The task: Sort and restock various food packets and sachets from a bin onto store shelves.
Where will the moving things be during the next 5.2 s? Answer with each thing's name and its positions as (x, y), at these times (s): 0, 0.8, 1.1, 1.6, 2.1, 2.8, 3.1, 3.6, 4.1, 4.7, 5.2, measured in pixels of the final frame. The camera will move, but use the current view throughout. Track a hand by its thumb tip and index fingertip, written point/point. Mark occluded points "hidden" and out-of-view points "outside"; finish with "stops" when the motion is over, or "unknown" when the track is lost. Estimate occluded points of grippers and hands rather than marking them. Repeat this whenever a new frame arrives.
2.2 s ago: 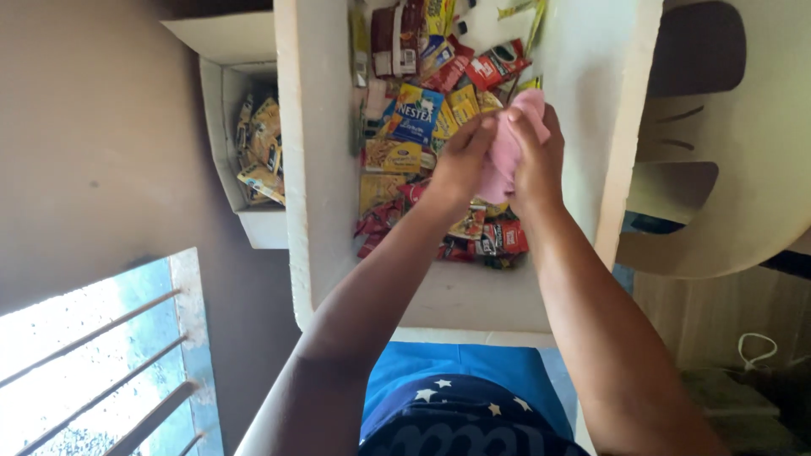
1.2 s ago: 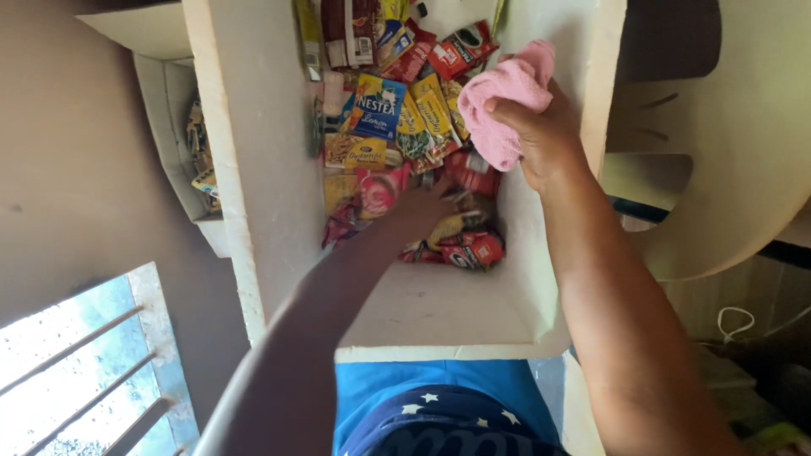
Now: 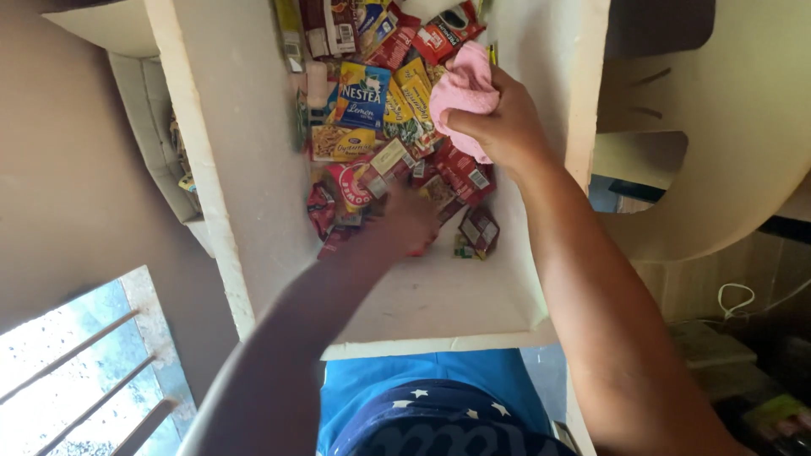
pink cloth: (464, 99) (473, 96) (470, 92) (458, 95) (458, 101) (421, 152) (494, 141) (475, 139) (456, 145) (481, 176) (414, 319)
blue Nestea sachet: (361, 95) (361, 95) (361, 95) (361, 95) (361, 95) (361, 95) (361, 95) (378, 89) (374, 141) (357, 361) (236, 391)
left hand: (430, 231)/(433, 219) (512, 266)/(496, 219) (475, 267)/(493, 243) (374, 149)/(360, 127) (369, 152)/(350, 133) (406, 159)/(442, 149) (410, 129)/(422, 135) (384, 106)/(341, 88) (427, 159)/(407, 132) (334, 324)/(331, 280) (235, 268)/(230, 262)
right hand: (445, 119)/(452, 71) (453, 120)/(459, 72) (452, 119)/(457, 70) (444, 129)/(453, 82) (444, 132)/(458, 86) (411, 158)/(426, 134) (479, 133)/(482, 130) (470, 130)/(469, 129) (452, 137)/(451, 135) (504, 173)/(461, 185) (383, 400)/(362, 281)

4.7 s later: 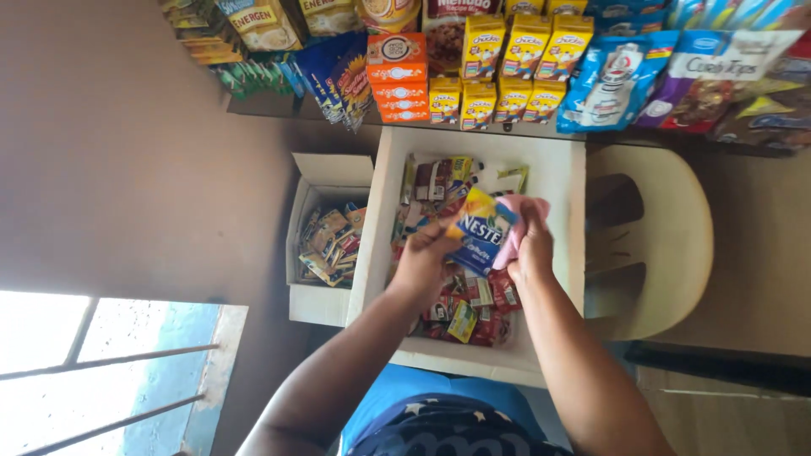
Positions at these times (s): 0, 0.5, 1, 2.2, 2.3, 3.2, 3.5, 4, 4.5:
pink cloth: (517, 222) (489, 253) (448, 238) (414, 182) (414, 182) (414, 182) (414, 182) (414, 182) (442, 224)
blue Nestea sachet: (480, 232) (445, 224) (398, 219) (294, 123) (294, 112) (278, 77) stops
left hand: (457, 246)/(464, 222) (428, 213)/(421, 216) (391, 227)/(391, 220) (296, 132)/(294, 129) (294, 118)/(294, 118) (285, 91)/(270, 77) (297, 105)/(282, 100) (368, 185)/(370, 175) (452, 240)/(453, 223)
right hand: (529, 212)/(511, 216) (489, 243)/(475, 226) (427, 244)/(451, 231) (338, 151)/(339, 144) (338, 140)/(340, 130) (316, 119)/(324, 95) (320, 125)/(327, 101) (386, 192)/(384, 181) (502, 249)/(501, 245)

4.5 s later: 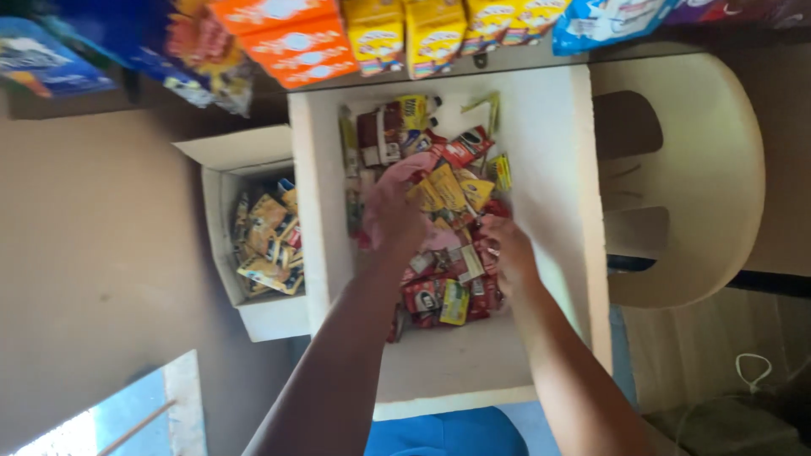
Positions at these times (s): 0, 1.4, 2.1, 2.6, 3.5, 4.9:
pink cloth: (405, 196) (507, 241) (482, 248) (490, 244) (485, 240) (536, 248)
light blue Alaska sachet: hidden (381, 196) (381, 196) (411, 213) hidden (486, 324)
left hand: (423, 219)/(420, 196) (421, 199)/(417, 190) (404, 208)/(380, 204) (428, 239)/(412, 239) (418, 212)/(412, 195) (474, 316)/(478, 294)
right hand: (490, 230)/(487, 224) (508, 224)/(506, 215) (478, 236)/(475, 231) (483, 234)/(482, 228) (480, 231)/(482, 220) (529, 264)/(529, 251)

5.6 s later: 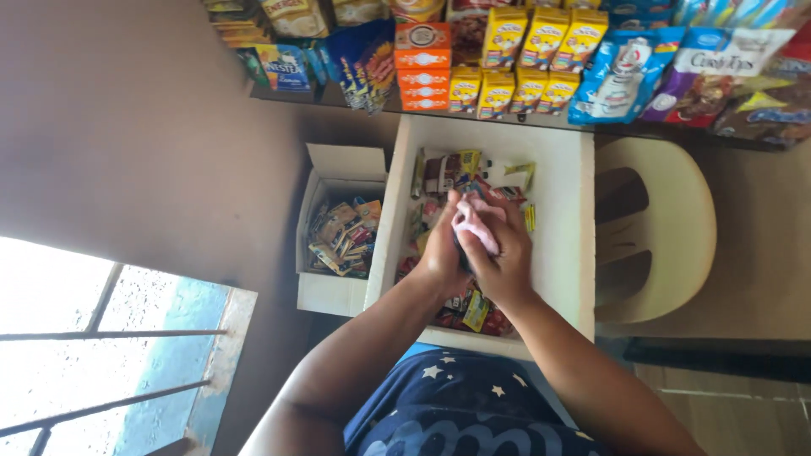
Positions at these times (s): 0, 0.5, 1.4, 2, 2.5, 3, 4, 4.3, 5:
pink cloth: (475, 222) (469, 220) hidden hidden (451, 217) (451, 217) (519, 224) (521, 220) (510, 229)
light blue Alaska sachet: (465, 203) (385, 150) (301, 95) (307, 73) (298, 70) stops
left hand: (454, 196)/(493, 203) (428, 216)/(440, 212) (297, 101)/(289, 92) (310, 92)/(292, 79) (323, 114)/(319, 109) (444, 176)/(446, 168) (501, 218)/(510, 206) (494, 229)/(495, 210) (436, 221)/(440, 222)
right hand: (467, 232)/(470, 206) (457, 221)/(465, 210) (326, 118)/(321, 107) (336, 106)/(341, 88) (336, 126)/(332, 119) (471, 187)/(470, 181) (527, 221)/(510, 221) (529, 212)/(527, 207) (506, 218)/(515, 207)

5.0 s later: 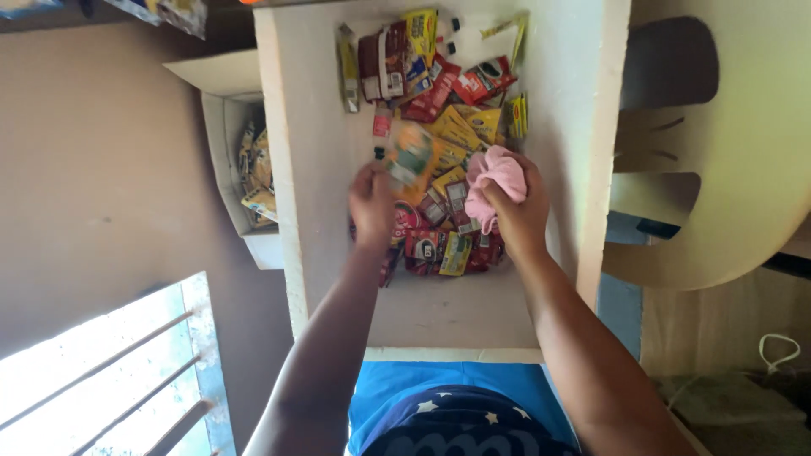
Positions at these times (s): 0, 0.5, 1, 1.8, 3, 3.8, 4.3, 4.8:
pink cloth: (494, 184) (478, 161) (495, 355) (272, 292) (323, 185) (323, 185) (323, 185) (445, 173)
green and orange Tang sachet: (411, 158) (472, 310) outside hidden outside outside outside outside
left hand: (381, 173)/(389, 172) (451, 257)/(452, 253) (478, 400)/(474, 379) (345, 278)/(356, 249) outside outside (157, 97)/(144, 99) (460, 169)/(455, 147)
right hand: (483, 182)/(499, 155) (504, 159)/(497, 151) (532, 300)/(501, 224) (264, 293)/(261, 283) (152, 44)/outside (164, 40)/outside (235, 140)/(222, 113) (481, 192)/(480, 177)

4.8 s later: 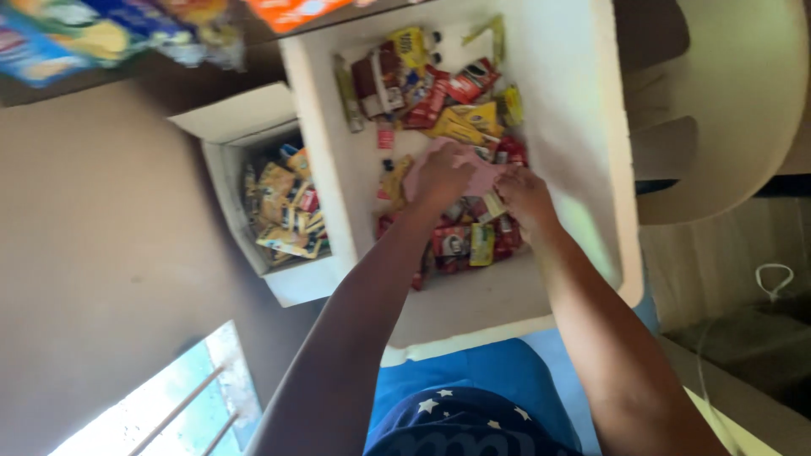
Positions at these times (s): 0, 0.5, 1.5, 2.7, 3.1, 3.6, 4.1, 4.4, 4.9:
pink cloth: (461, 174) (470, 140) (508, 132) (478, 165) (469, 162) (485, 151) (488, 138) (497, 192) (463, 284)
yellow and navy seasoning packet: hidden hidden hidden hidden hidden hidden (439, 176) (422, 189) (369, 227)
left hand: (475, 166)/(463, 148) (461, 159)/(452, 143) (451, 128)/(446, 121) (409, 177)/(392, 165) (414, 127)/(415, 100) (448, 147)/(445, 122) (448, 176)/(454, 152) (457, 222)/(445, 156) (310, 248)/(277, 185)
right hand: (499, 184)/(494, 171) (488, 153)/(490, 141) (513, 121)/(498, 114) (472, 159)/(471, 152) (465, 162)/(464, 154) (478, 147)/(480, 139) (478, 149)/(484, 138) (499, 179)/(484, 158) (449, 264)/(405, 195)

